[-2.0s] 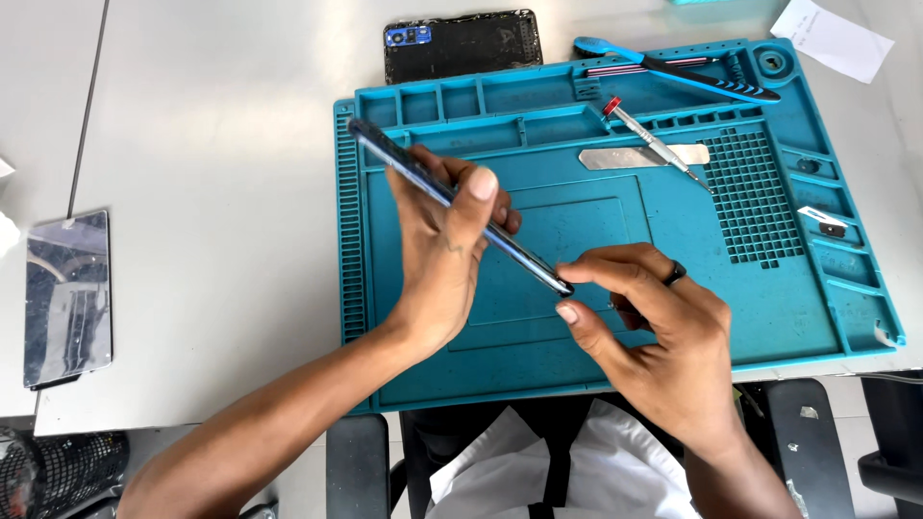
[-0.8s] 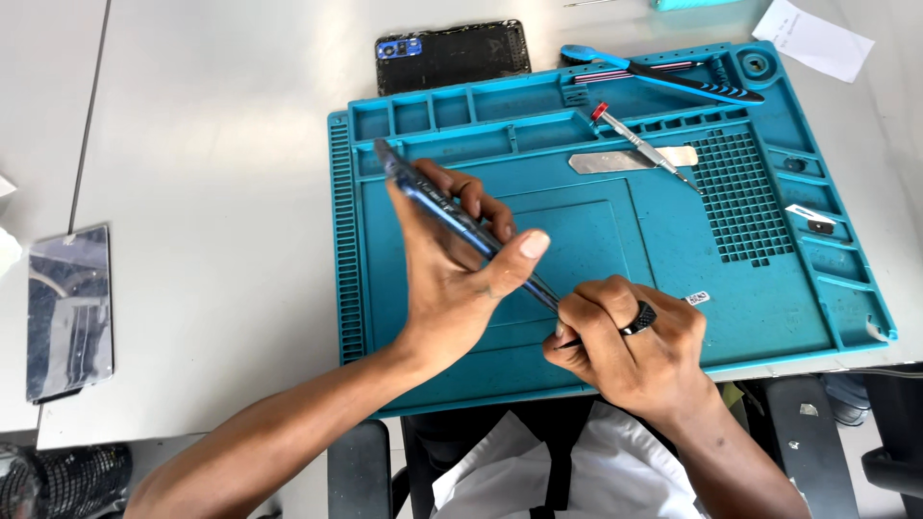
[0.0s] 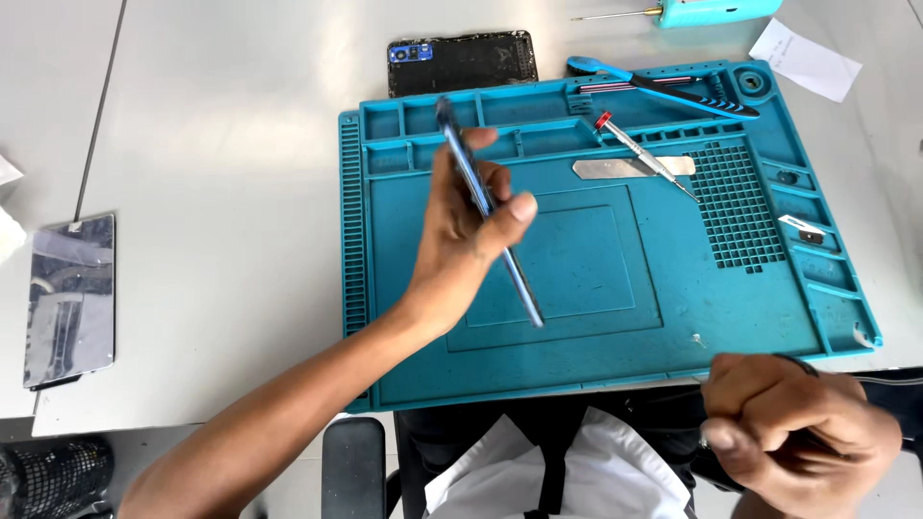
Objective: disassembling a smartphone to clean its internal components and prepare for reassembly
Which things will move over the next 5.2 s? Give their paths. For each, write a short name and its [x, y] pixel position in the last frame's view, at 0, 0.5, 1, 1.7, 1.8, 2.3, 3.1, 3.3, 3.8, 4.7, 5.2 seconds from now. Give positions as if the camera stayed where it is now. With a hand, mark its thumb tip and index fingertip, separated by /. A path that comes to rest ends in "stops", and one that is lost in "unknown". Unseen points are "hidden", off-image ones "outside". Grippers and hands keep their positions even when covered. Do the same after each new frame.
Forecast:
opened smartphone body: [490, 212] [500, 208] [512, 213] [516, 212] [517, 212] [515, 211] [546, 234] [545, 241] [493, 282] [494, 279] [491, 274]
black tweezers: [722, 387] [791, 426] [818, 443] [758, 405] [761, 398] [741, 392] [752, 306] [756, 282] [697, 284] [620, 285] [609, 280]
left hand: [525, 203]/[494, 142] [469, 160]/[530, 153] [475, 160]/[549, 167] [489, 165]/[535, 163] [494, 166]/[540, 167] [491, 167]/[541, 169] [565, 268]/[565, 192] [559, 284]/[554, 177] [511, 313]/[529, 218] [513, 314]/[535, 222] [511, 306]/[536, 210]
right hand: [702, 429]/[759, 449] [721, 435]/[756, 434] [737, 428]/[773, 443] [711, 412]/[725, 411] [702, 397]/[727, 398] [665, 399]/[665, 375] [729, 315]/[658, 282] [696, 285]/[675, 243] [584, 310]/[560, 299] [572, 289]/[549, 291] [567, 286]/[544, 287]

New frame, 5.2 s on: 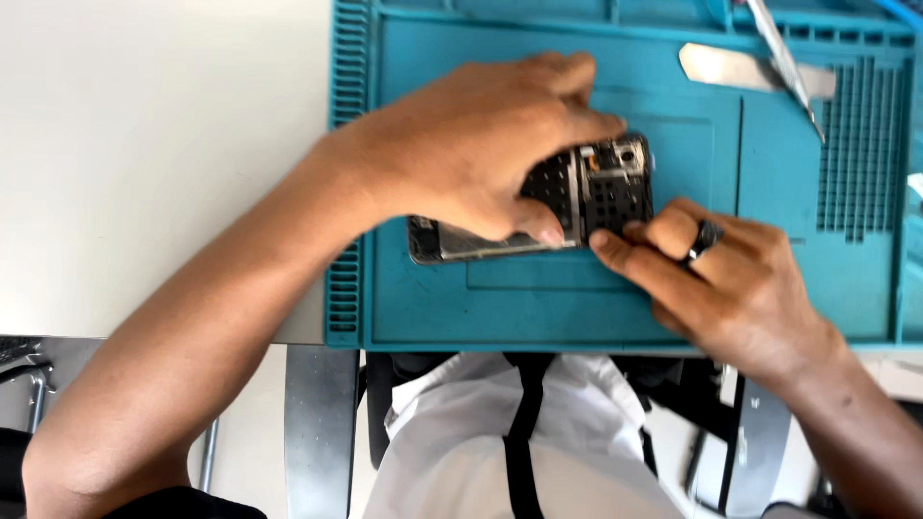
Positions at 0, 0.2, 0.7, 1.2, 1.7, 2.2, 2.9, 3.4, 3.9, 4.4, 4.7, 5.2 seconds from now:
opened smartphone body: [531, 199] [533, 202] [535, 201] [530, 203] [536, 201] [627, 175] stops
black tweezers: [701, 241] [703, 244] [704, 249] [687, 249] [655, 239] [667, 234] [683, 226] [680, 215] hidden hidden hidden hidden
left hand: [556, 249]/[620, 121] [560, 253]/[623, 128] [561, 251]/[627, 135] [410, 267]/[545, 158] [387, 267]/[545, 148] [497, 222]/[601, 159] [497, 232]/[591, 176] [504, 232]/[596, 176] [604, 232]/[607, 163] [579, 235]/[624, 167] [591, 234]/[625, 167] [586, 233]/[629, 173]
right hand: [633, 236]/[607, 233] [679, 242]/[606, 242] [679, 240]/[612, 239] [612, 243]/[591, 243] [583, 247]/[556, 244] [696, 226]/[647, 217] [592, 228]/[593, 224] [606, 213]/[577, 220] [731, 228]/[673, 218] [715, 222]/[676, 210] [719, 237]/[677, 214] [718, 230]/[671, 210]

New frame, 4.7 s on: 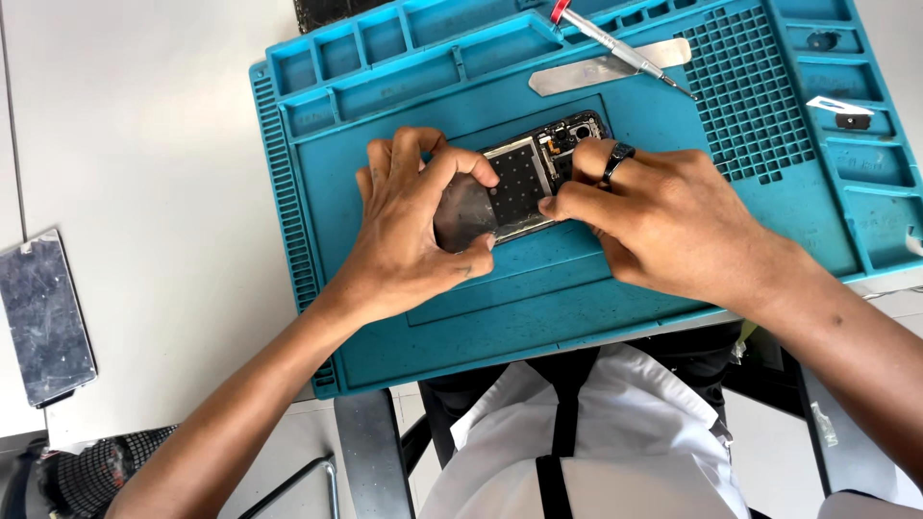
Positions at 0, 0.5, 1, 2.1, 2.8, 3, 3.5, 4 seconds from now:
black tweezers: hidden hidden [598, 199] [554, 171] [576, 169] [570, 171] [556, 177] [526, 185]
left hand: [486, 248]/[490, 186] [475, 249]/[494, 190] [472, 251]/[489, 188] [426, 289]/[449, 195] [426, 287]/[449, 196] [427, 284]/[446, 202] [428, 282]/[447, 202] [402, 254]/[451, 206]
right hand: [621, 212]/[559, 207] [611, 207]/[549, 206] [576, 206]/[518, 226] [570, 200]/[499, 226] [584, 194]/[515, 224] [531, 207]/[477, 237] [559, 202]/[495, 236] [518, 203]/[475, 243]

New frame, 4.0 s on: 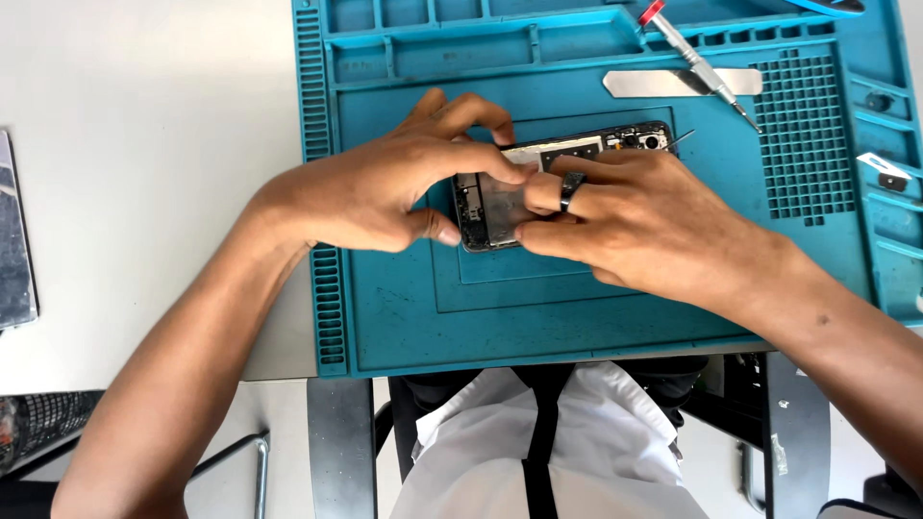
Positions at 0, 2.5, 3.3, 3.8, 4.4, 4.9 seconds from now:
left hand: [447, 231]/[521, 190] [428, 230]/[466, 243] [445, 265]/[440, 280] [445, 251]/[475, 245] [474, 228]/[479, 246] [448, 226]/[476, 237]

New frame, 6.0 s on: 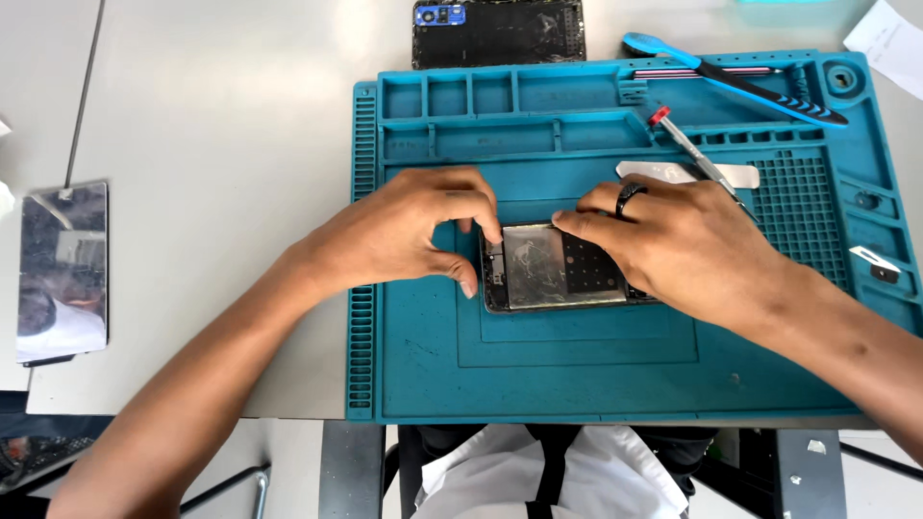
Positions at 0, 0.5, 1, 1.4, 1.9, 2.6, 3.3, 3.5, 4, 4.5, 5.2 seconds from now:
black tweezers: [663, 225] [641, 206] [649, 205] [657, 205] [654, 206] [660, 204] [691, 193] [691, 195] [697, 195] [713, 276] [735, 339]
left hand: [478, 300]/[493, 247] [486, 292]/[497, 244] [504, 243]/[508, 237] [533, 216]/[536, 229] [526, 212]/[541, 233] [476, 212]/[513, 234] [493, 206]/[527, 232] [482, 206]/[523, 233] [469, 210]/[511, 234] [510, 226]/[549, 189] [571, 331]/[621, 277]
right hand: [607, 214]/[564, 218] [593, 222]/[550, 223] [617, 220]/[566, 217] [614, 210]/[583, 207] [608, 209]/[584, 211] [601, 210]/[585, 201] [645, 200]/[626, 184] [643, 201]/[628, 186] [653, 200]/[635, 179] [705, 307]/[663, 309] [694, 354]/[664, 341]

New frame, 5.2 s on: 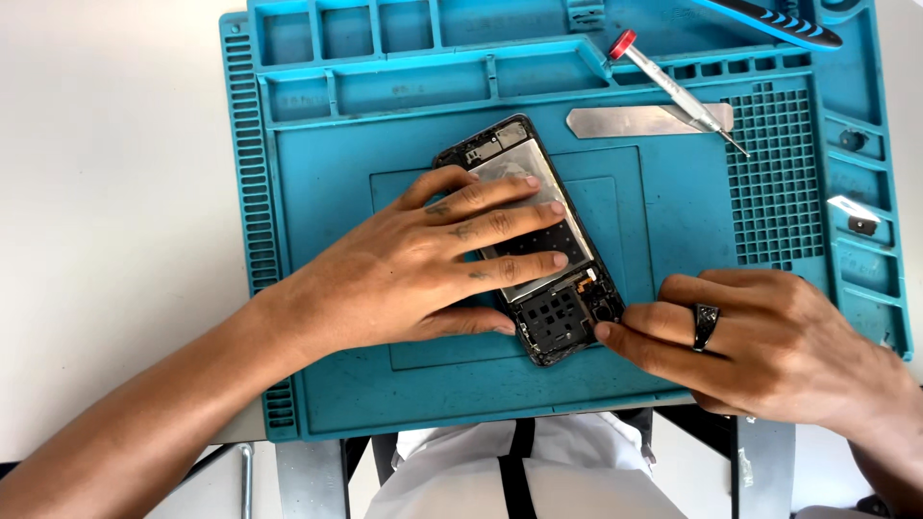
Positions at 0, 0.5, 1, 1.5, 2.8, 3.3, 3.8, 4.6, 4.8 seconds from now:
opened smartphone body: [528, 239] [528, 239] [528, 239] [528, 239] [525, 240] [501, 288] [495, 302] stops
black tweezers: [689, 320] [684, 318] [667, 326] hidden [658, 416] [674, 423] [694, 419] [711, 403] [714, 398]
left hand: [510, 322]/[561, 261] [516, 322]/[562, 260] [517, 320]/[562, 262] [518, 322]/[555, 265] [515, 340]/[533, 269] [542, 389]/[531, 266] [554, 382]/[512, 278] [559, 385]/[527, 267] [561, 381]/[529, 267]
right hand: [645, 337]/[612, 326] [626, 338]/[597, 332] [590, 343]/[578, 347] [566, 358]/[606, 379] [633, 384]/[615, 372] [614, 415]/[593, 385] [668, 421]/[632, 381] [650, 387]/[638, 374] [660, 379]/[633, 365]

